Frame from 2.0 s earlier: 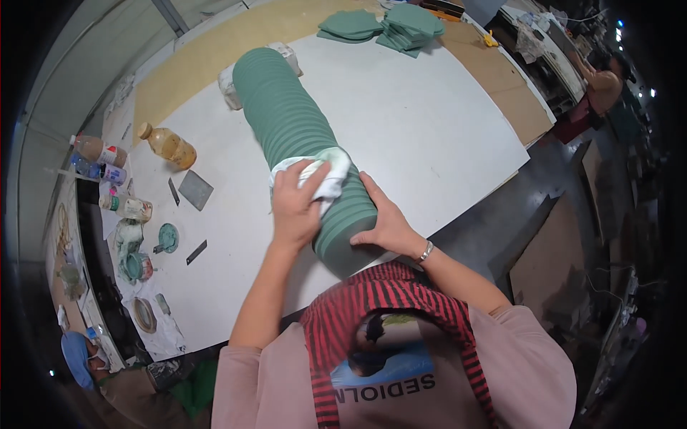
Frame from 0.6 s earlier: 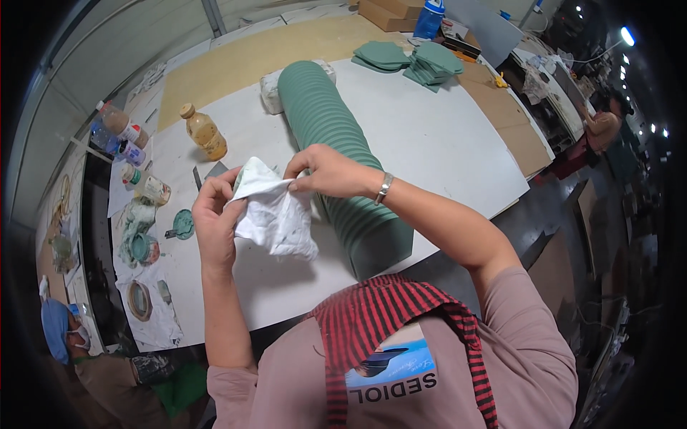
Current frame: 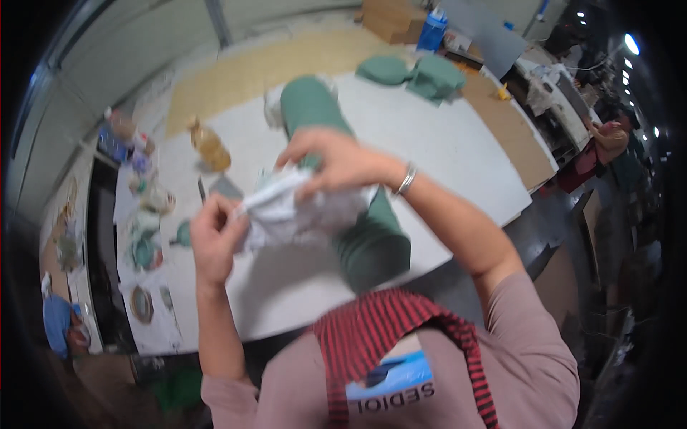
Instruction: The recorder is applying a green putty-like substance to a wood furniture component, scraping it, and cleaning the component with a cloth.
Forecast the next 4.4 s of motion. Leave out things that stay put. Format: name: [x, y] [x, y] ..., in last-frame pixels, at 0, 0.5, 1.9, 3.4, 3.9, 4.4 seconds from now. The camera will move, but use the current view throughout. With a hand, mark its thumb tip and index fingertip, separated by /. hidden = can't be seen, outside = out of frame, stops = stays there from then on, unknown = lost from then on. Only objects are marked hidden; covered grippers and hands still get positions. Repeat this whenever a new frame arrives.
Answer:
white stained cloth: [295, 209] [290, 250] [245, 216] [247, 212] [269, 193] [320, 165]
plastic bottle of yellow liquid: [210, 146] [210, 146] [221, 167] [235, 145] [249, 134] [249, 134]
left hand: [241, 215]/[232, 223] [258, 252]/[247, 236] [215, 222]/[217, 208] [214, 219]/[226, 204] [300, 232]/[300, 201] [345, 220]/[352, 187]
right hand: [294, 198]/[288, 178] [266, 226]/[265, 214] [233, 165]/[216, 158] [246, 156]/[234, 138] [350, 190]/[341, 132] [377, 270]/[384, 211]

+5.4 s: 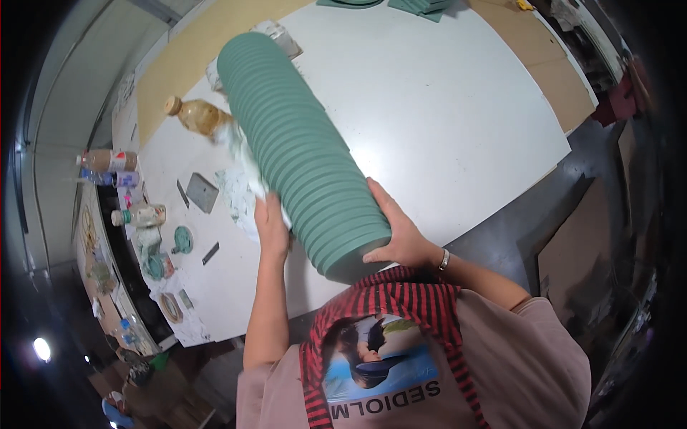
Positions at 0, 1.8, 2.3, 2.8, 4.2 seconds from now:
white stained cloth: [246, 177] hidden hidden [231, 117] [290, 196]
right hand: [367, 256]/[376, 181] [332, 230]/[345, 164] unknown

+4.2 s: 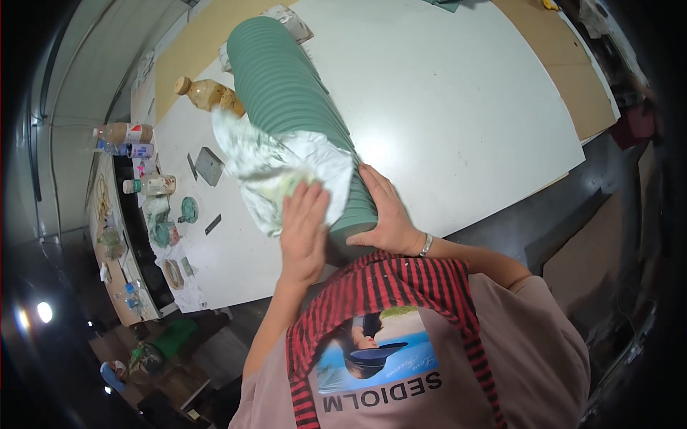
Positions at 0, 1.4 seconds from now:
white stained cloth: [281, 172] [227, 204]
left hand: [312, 220]/[313, 193] [169, 172]/[187, 169]
right hand: [348, 240]/[363, 168] [237, 165]/[244, 169]

